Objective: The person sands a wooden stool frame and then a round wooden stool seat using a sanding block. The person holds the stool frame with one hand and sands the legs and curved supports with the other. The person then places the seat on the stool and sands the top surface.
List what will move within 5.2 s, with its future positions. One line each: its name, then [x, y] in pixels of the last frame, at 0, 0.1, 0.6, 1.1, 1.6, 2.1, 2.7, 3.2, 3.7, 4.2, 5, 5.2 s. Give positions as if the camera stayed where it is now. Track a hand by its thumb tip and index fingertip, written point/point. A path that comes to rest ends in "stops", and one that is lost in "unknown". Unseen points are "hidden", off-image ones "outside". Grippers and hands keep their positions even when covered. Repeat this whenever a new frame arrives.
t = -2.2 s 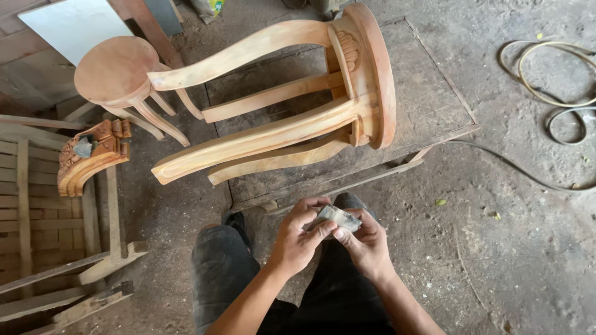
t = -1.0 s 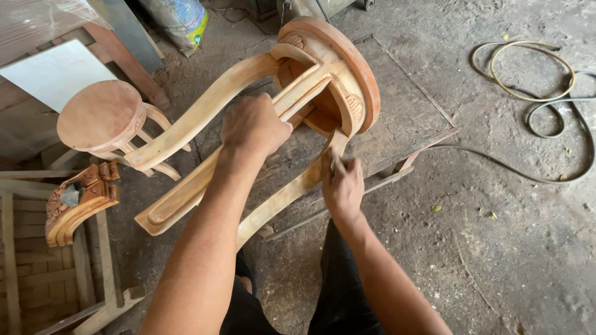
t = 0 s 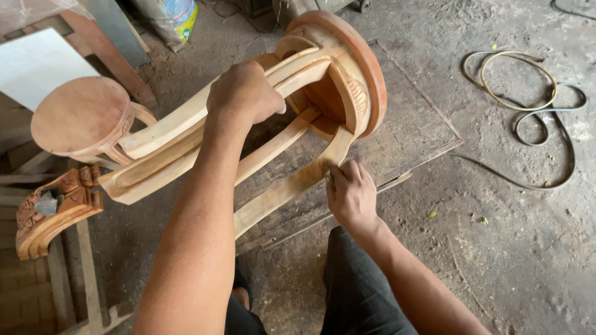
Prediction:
tall wooden stool with curved legs: [277, 107] [278, 107] [276, 106] [274, 108] [271, 112] [272, 115] [270, 112] [276, 111] [295, 137] [297, 148] [291, 164] [288, 168]
folded piece of sandpaper: [331, 173] [346, 147] [339, 168] [343, 158] [341, 126] [349, 94] [351, 170] [334, 74] [392, 175] [387, 191] [346, 226] [308, 237]
left hand: [277, 110]/[260, 87] [275, 110]/[262, 94] [276, 107]/[260, 87] [269, 100]/[257, 86] [271, 100]/[265, 88] [260, 109]/[257, 93] [264, 109]/[252, 91] [272, 110]/[263, 93] [286, 163]/[277, 135] [295, 192]/[280, 174] [217, 262]/[177, 253] [222, 284]/[188, 275]
right hand: [336, 161]/[338, 166] [343, 151]/[346, 156] [336, 172]/[340, 168] [343, 151]/[347, 154] [337, 131]/[342, 129] [353, 103]/[353, 84] [355, 173]/[352, 161] [346, 84]/[339, 63] [386, 178]/[382, 167] [384, 195]/[381, 182] [347, 231]/[345, 219] [310, 249]/[306, 233]

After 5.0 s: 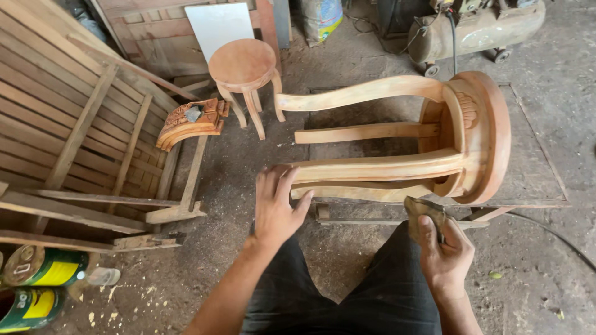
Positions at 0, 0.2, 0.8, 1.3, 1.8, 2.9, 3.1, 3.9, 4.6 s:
tall wooden stool with curved legs: [410, 141] [407, 142] [407, 142] [397, 130] [396, 123] [394, 122] stops
folded piece of sandpaper: [424, 215] [394, 204] [340, 115] [312, 113] [336, 113] [322, 118] [327, 117] [308, 121] [328, 112]
left hand: [310, 193]/[295, 168] [313, 207]/[297, 186] [288, 124]/[292, 112] [277, 111]/[303, 96] [272, 114]/[302, 94] [274, 116]/[307, 94] [275, 118]/[306, 94] [273, 115]/[305, 96] [278, 117]/[307, 96]
right hand: [424, 218]/[425, 210] [392, 213]/[393, 201] [339, 129]/[340, 114] [318, 128]/[303, 112] [332, 123]/[318, 106] [334, 123]/[316, 113] [330, 122]/[312, 113] [327, 130]/[308, 117] [343, 117]/[321, 108]

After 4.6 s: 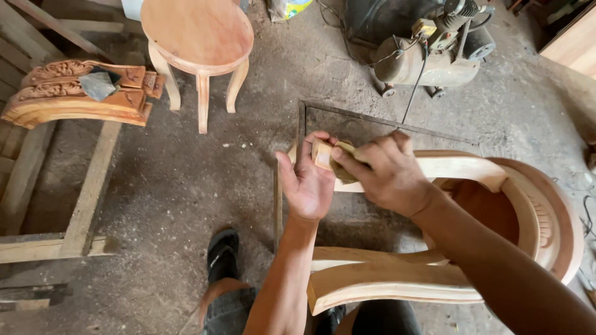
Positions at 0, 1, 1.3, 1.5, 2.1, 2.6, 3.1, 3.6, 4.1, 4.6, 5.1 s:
tall wooden stool with curved legs: [461, 226] [455, 227] [450, 224] [450, 224] [450, 224] [406, 206] [406, 212] [410, 211] stops
folded piece of sandpaper: [345, 162] [402, 163] [481, 264] [419, 304] outside [338, 258] [303, 272] [365, 264] [408, 260] [430, 246] [413, 248]
left hand: [275, 153]/[324, 135] [335, 142]/[332, 135] [263, 140]/[266, 120] [165, 178]/[173, 200] outside [323, 247]/[345, 233] [318, 259]/[331, 250] [358, 274]/[400, 266] [405, 263]/[441, 256] [422, 245]/[420, 245] [408, 262]/[407, 258]
right hand: [359, 172]/[339, 156] [391, 169]/[389, 153] [461, 265]/[472, 254] [412, 310]/[419, 298] outside [462, 181]/[497, 167] [447, 179]/[498, 170] [446, 201]/[490, 169] [451, 192]/[501, 163] [446, 194]/[497, 163] [445, 190]/[503, 164]

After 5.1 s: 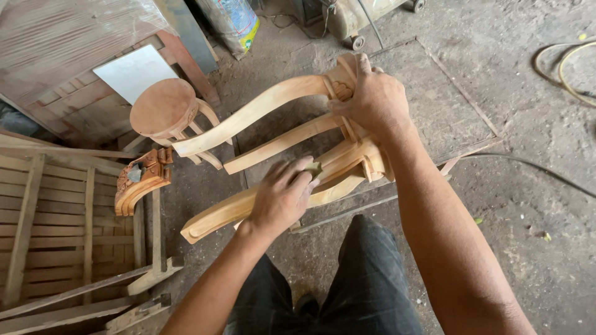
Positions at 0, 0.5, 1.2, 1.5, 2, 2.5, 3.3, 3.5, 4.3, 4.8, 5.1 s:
folded piece of sandpaper: [314, 169] [320, 170] [251, 199] [220, 211] [304, 179] [281, 193] [300, 186] [357, 153] [349, 163] [344, 169] [347, 170]
left hand: [317, 182]/[311, 180] [320, 169]/[322, 168] [353, 144]/[354, 144] [223, 210]/[218, 208] [305, 180]/[301, 181] [287, 192]/[280, 192] [308, 204]/[293, 193] [353, 160]/[349, 161] [348, 161]/[354, 156] [339, 167]/[342, 171] [337, 175]/[335, 179]
right hand: [329, 107]/[366, 48] [332, 108]/[369, 50] [321, 110]/[362, 54] [328, 106]/[365, 48] [331, 107]/[366, 51] [332, 106]/[368, 54] [337, 110]/[372, 56] [331, 109]/[366, 58] [328, 107]/[363, 60] [328, 111]/[366, 56] [333, 106]/[370, 52]

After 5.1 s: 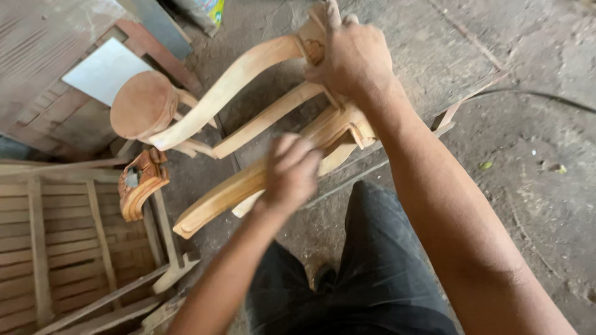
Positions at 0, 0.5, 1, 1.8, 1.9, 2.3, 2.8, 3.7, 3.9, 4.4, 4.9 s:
tall wooden stool with curved legs: [291, 107] [289, 115] [289, 113] [291, 115] [292, 119] [301, 115] [281, 113] [264, 101] [263, 96] [271, 93] [267, 93]
folded piece of sandpaper: [336, 141] [342, 142] [288, 158] [159, 229] [152, 224] [201, 206] [229, 203] [299, 204] [306, 193] [292, 195] [300, 156]
left hand: [326, 149]/[325, 153] [333, 141]/[337, 143] [295, 152]/[290, 153] [165, 227]/[160, 226] [162, 218]/[153, 216] [206, 193]/[202, 193] [234, 207]/[230, 208] [301, 204]/[298, 198] [312, 200]/[311, 193] [229, 131]/[208, 124] [227, 131]/[202, 127]
right hand: [311, 73]/[340, 2] [307, 77]/[334, 13] [305, 80]/[336, 14] [313, 69]/[327, 22] [326, 53]/[340, 18] [313, 158]/[335, 138] [295, 88]/[316, 83] [305, 242]/[306, 197] [311, 212]/[312, 187] [296, 198]/[289, 183] [302, 163]/[296, 150]

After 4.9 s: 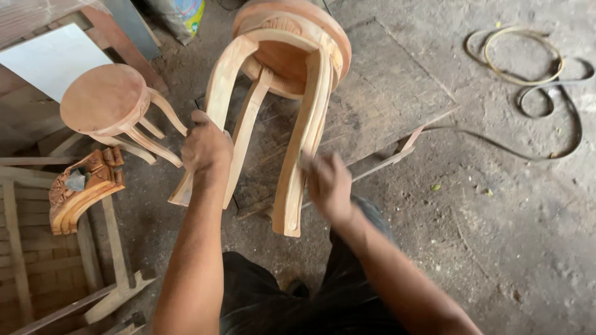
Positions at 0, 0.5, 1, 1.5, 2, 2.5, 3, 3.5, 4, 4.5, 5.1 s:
folded piece of sandpaper: [305, 160] [333, 76] [364, 76] [326, 101] [335, 88] [341, 120] [318, 221] [334, 184] [316, 185] [310, 183] [315, 174]
right hand: [307, 167]/[303, 154] [333, 92]/[331, 87] [363, 76]/[357, 71] [330, 83]/[328, 94] [333, 79]/[333, 90] [350, 116]/[339, 120] [327, 217]/[317, 226] [330, 187]/[324, 185] [302, 180]/[315, 187] [308, 175]/[315, 179] [300, 178]/[312, 186]

